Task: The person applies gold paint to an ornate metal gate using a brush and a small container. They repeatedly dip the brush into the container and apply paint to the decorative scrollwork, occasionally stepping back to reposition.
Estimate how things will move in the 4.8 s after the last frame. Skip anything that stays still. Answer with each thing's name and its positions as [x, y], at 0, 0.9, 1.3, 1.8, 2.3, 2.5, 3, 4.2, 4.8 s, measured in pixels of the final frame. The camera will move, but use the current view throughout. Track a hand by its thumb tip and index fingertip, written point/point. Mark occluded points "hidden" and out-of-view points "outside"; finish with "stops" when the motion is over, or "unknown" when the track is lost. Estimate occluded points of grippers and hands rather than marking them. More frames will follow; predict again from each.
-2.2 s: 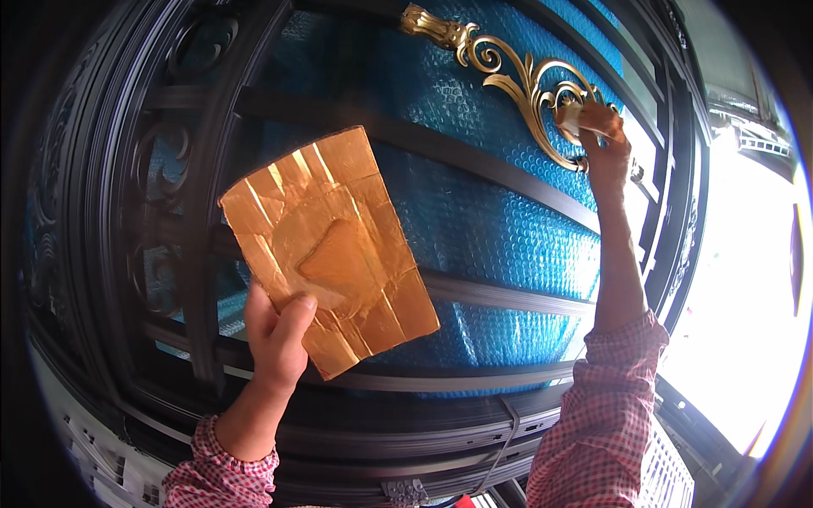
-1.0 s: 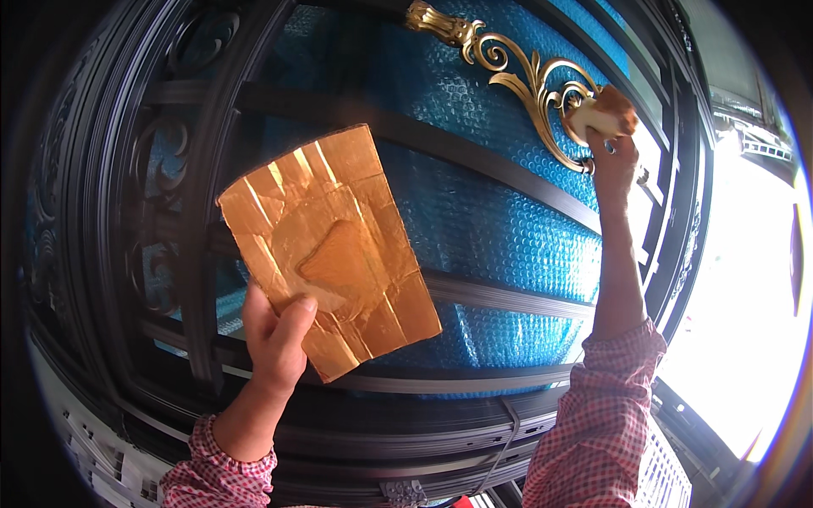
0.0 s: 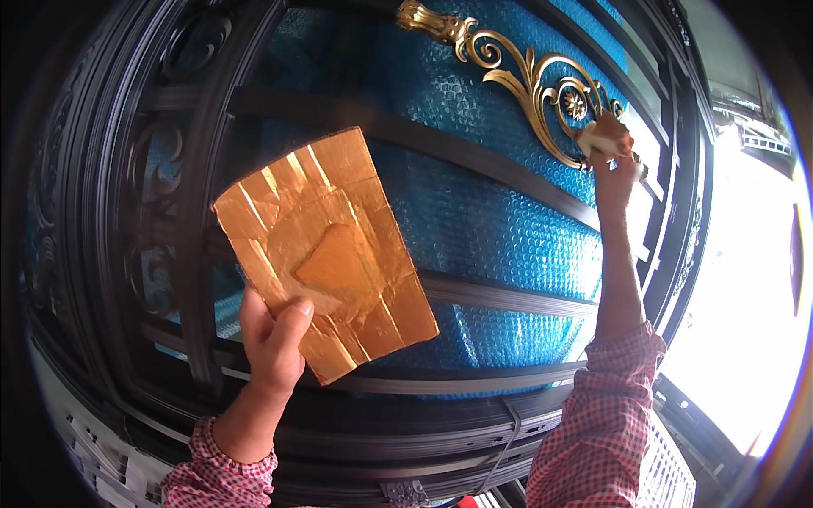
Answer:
paint-stained yellow sponge: [605, 138] [601, 77] [590, 77] [583, 73] [605, 66] [608, 70] [617, 86] [599, 44] [574, 40]
right hand: [602, 144]/[615, 135] [589, 94]/[591, 83] [580, 95]/[588, 86] [575, 95]/[584, 82] [588, 81]/[593, 71] [595, 84]/[600, 74] [603, 99]/[609, 95] [587, 60]/[596, 64] [571, 59]/[581, 59]

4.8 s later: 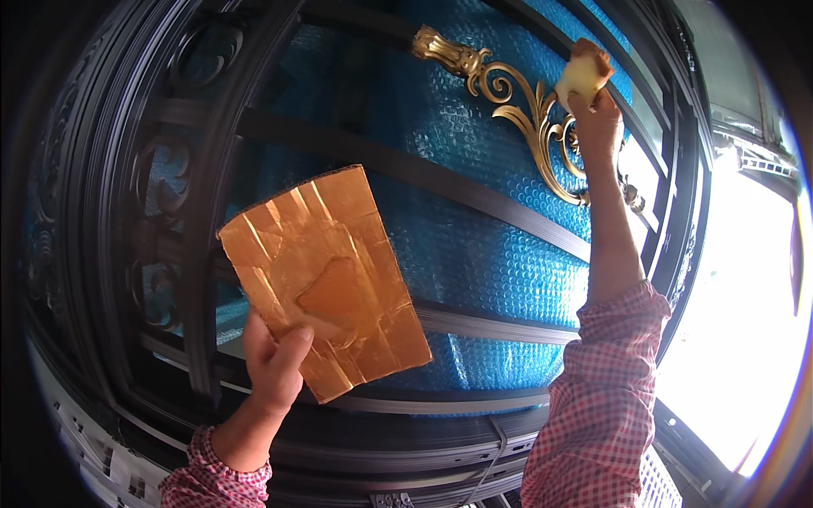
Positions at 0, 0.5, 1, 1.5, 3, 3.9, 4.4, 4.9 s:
gold-painted cardboard palette: [325, 283] [326, 284] [326, 283] [327, 283] [332, 289] [419, 325] [438, 327] [442, 326]
paint-stained yellow sponge: [584, 74] [638, 112] [629, 124] [622, 140] [633, 170] [623, 151] [624, 145] [639, 154]
right hand: [579, 93]/[589, 93] [620, 112]/[625, 113] [617, 137]/[625, 136] [610, 156]/[617, 151] [622, 183]/[629, 183] [615, 174]/[622, 173] [610, 163]/[615, 164] [623, 165]/[628, 167]

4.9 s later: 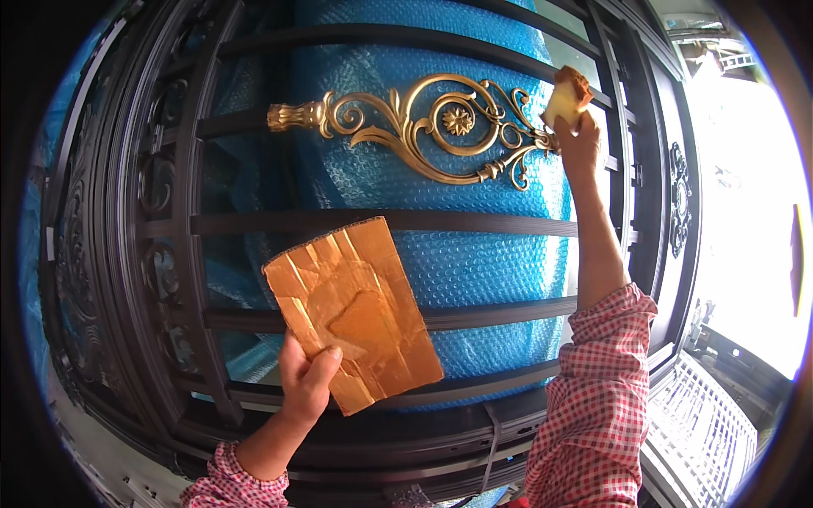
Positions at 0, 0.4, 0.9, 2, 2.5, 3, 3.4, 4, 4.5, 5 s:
gold-painted cardboard palette: [353, 315] [355, 310] [357, 309] [357, 309] [347, 305] [325, 313] [334, 321] [339, 320] [314, 338] [307, 337]
paint-stained yellow sponge: [568, 99] [549, 94] [560, 116] [555, 82] [528, 62] [624, 138] [602, 154] [584, 143] [565, 159] [566, 158]
left hand: [331, 352]/[321, 306] [334, 345]/[324, 301] [335, 345]/[326, 301] [336, 346]/[328, 301] [327, 341]/[319, 297] [303, 353]/[289, 305] [310, 361]/[299, 309] [317, 359]/[303, 311] [290, 381]/[277, 328] [286, 378]/[273, 330]
right hand: [555, 119]/[565, 117] [543, 115]/[553, 110] [565, 135]/[575, 125] [543, 99]/[551, 100] [515, 83]/[526, 77] [605, 147]/[615, 149] [585, 166]/[596, 172] [567, 152]/[571, 154] [544, 177]/[558, 173] [551, 176]/[562, 171]

